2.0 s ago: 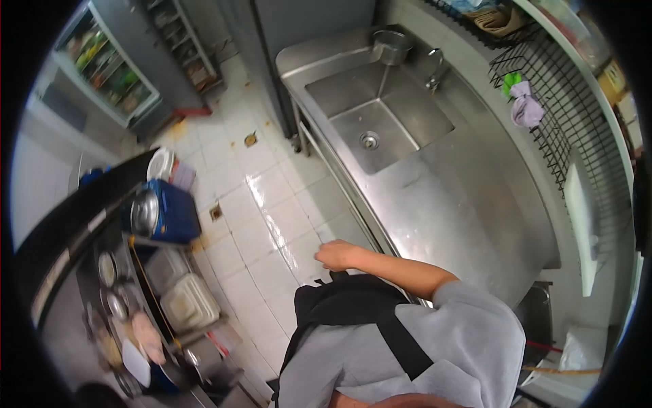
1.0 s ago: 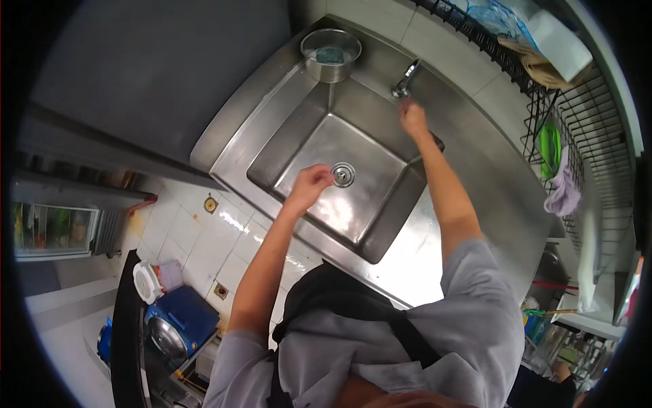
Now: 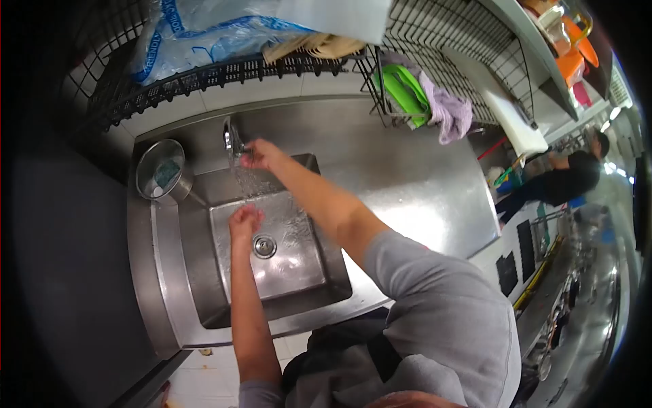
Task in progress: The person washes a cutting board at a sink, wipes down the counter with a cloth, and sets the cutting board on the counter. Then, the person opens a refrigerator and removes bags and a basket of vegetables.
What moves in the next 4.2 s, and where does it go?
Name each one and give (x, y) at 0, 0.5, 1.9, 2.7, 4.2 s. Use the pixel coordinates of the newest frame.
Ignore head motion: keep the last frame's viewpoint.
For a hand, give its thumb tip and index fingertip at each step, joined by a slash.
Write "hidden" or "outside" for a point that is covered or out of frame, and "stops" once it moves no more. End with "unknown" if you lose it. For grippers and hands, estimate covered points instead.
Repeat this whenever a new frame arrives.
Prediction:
white plastic cutting board: (499, 104) (499, 104) (535, 172) (386, 315) (318, 172)
chrome gooseneck faucet: (232, 138) (238, 142) (238, 142) (238, 142) (243, 128)
left hand: (254, 213)/(253, 207) (248, 301)/(243, 291) (554, 225)/(541, 193) (349, 375)/(339, 351) (250, 140)/(249, 141)
right hand: (245, 144)/(243, 145) (359, 239)/(356, 235) (522, 118)/(521, 104) (426, 285)/(409, 281) (247, 168)/(244, 167)

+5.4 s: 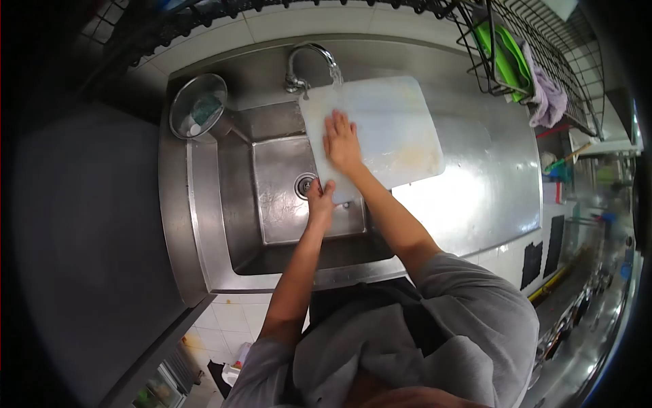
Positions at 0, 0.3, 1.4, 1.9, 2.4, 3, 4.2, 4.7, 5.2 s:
white plastic cutting board: (375, 135) (374, 127) (373, 117) (373, 124) (376, 125) (373, 129) (371, 126) (377, 126) (381, 124)
green scouring sponge: (206, 108) (206, 108) (206, 108) (206, 108) (206, 108) (206, 108) (346, 127) (356, 113) (331, 119)
left hand: (332, 180)/(331, 176) (332, 164)/(334, 163) (320, 153)/(316, 149) (331, 166)/(334, 167) (333, 150)/(337, 149) (323, 215)/(323, 204) (333, 170)/(330, 160) (336, 169)/(333, 156) (330, 155)/(334, 152)
right hand: (331, 136)/(335, 117) (396, 111)/(408, 100) (355, 108)/(361, 92) (368, 98)/(379, 86) (406, 186)/(411, 177) (208, 120)/(202, 117) (350, 134)/(345, 118) (365, 121)/(359, 105) (338, 128)/(332, 114)

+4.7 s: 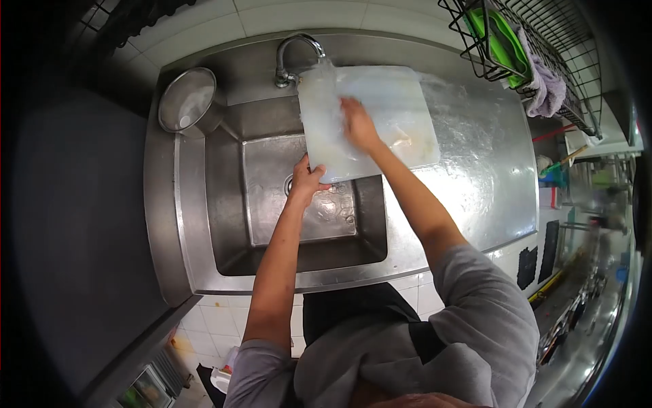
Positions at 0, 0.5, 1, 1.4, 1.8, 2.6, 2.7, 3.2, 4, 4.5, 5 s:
white plastic cutting board: (368, 121) (373, 120) (371, 120) (371, 121) (376, 122) (352, 147) (347, 153) (337, 156) (277, 173) (305, 173) (406, 207)
green scouring sponge: (347, 110) (321, 115) (355, 96) (399, 90) (396, 157) (193, 106) stops
left hand: (325, 166)/(322, 152) (319, 152)/(324, 149) (319, 151)/(326, 152) (326, 155)/(332, 154) (331, 146)/(335, 146) (299, 176)/(303, 175) (297, 187)/(302, 184) (279, 188)/(285, 188) (248, 235)/(244, 219) (246, 200)/(251, 197) (349, 210)/(352, 199)
right hand: (356, 117)/(350, 101) (327, 124)/(322, 109) (353, 105)/(353, 91) (393, 92)/(395, 83) (391, 164)/(388, 152) (353, 145)/(352, 126) (363, 114)/(371, 98) (387, 116)/(394, 106) (334, 107)/(335, 114) (350, 125)/(362, 118) (477, 223)/(475, 222)

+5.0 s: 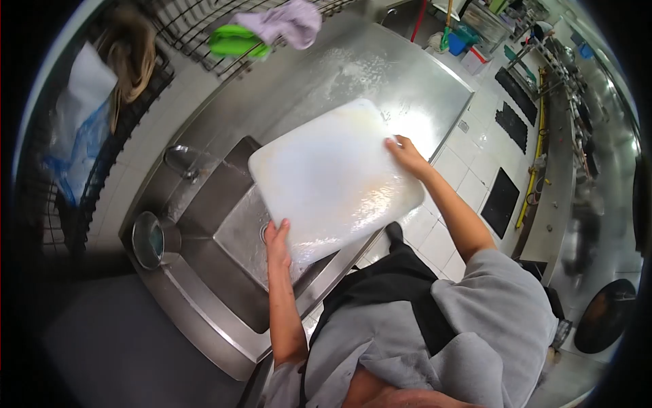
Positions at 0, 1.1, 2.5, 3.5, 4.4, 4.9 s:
white plastic cutting board: (335, 181) (469, 94) (424, 83) stops
chrome faucet with red handle: hidden (405, 13) (397, 15) (380, 25) (389, 21) (385, 20)
left hand: (287, 220)/(286, 212) (405, 89)/(395, 78) (384, 76)/(365, 75) (382, 80)/(364, 74) (382, 78)/(368, 69) (253, 172)/(244, 178)
right hand: (388, 142)/(394, 140) (502, 96)/(501, 97) (392, 21)/(392, 20) (381, 34)/(383, 34) (397, 37)/(396, 35) (346, 56)/(342, 47)

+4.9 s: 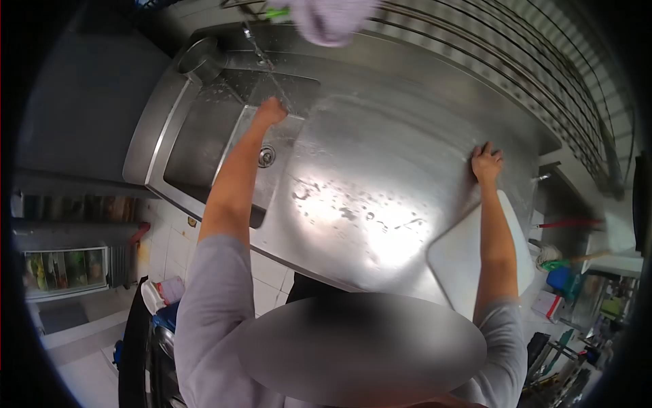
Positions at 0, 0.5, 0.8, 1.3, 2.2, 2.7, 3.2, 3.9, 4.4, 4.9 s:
white plastic cutting board: (474, 260) (474, 260) (474, 260) (474, 260) (501, 269) (471, 315) (462, 294) (384, 187) (366, 127) (373, 133)
purple cloth: (331, 18) (331, 18) (331, 18) (331, 18) (331, 18) (331, 18) (331, 18) (331, 18) (336, 5) (546, 367)
left hand: (288, 108)/(282, 103) (264, 52)/(269, 53) (267, 81)/(270, 81) (356, 227)/(371, 207) (369, 304)/(385, 287) (455, 253)/(469, 243) (298, 173)/(291, 157) (313, 218)/(313, 184) (313, 165)/(318, 137) (440, 319)/(466, 235)
right hand: (478, 148)/(488, 140) (298, 149)/(296, 139) (396, 241)/(416, 230) (391, 202)/(398, 194) (527, 317)/(531, 313) (476, 368)/(482, 364) (465, 351)/(472, 347) (417, 237)/(436, 230) (340, 6)/outside unknown

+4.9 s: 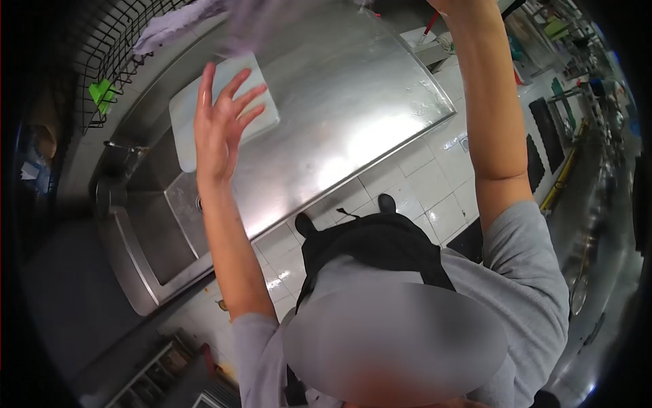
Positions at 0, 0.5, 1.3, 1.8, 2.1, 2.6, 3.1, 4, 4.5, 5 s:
purple cloth: (209, 20) (480, 75) (457, 68) (446, 46) (424, 64) (408, 58) (398, 38) (381, 51) (390, 56) (381, 88)
left hand: (228, 96)/(229, 68) (461, 42)/(443, 13) (444, 51)/(432, 38) (390, 16)/(383, 5) (417, 56)/(425, 52) (387, 20)/(390, 29) (342, 7)/outside (304, 18)/(306, 15) (345, 102)/(344, 98) (345, 143)/(340, 135)

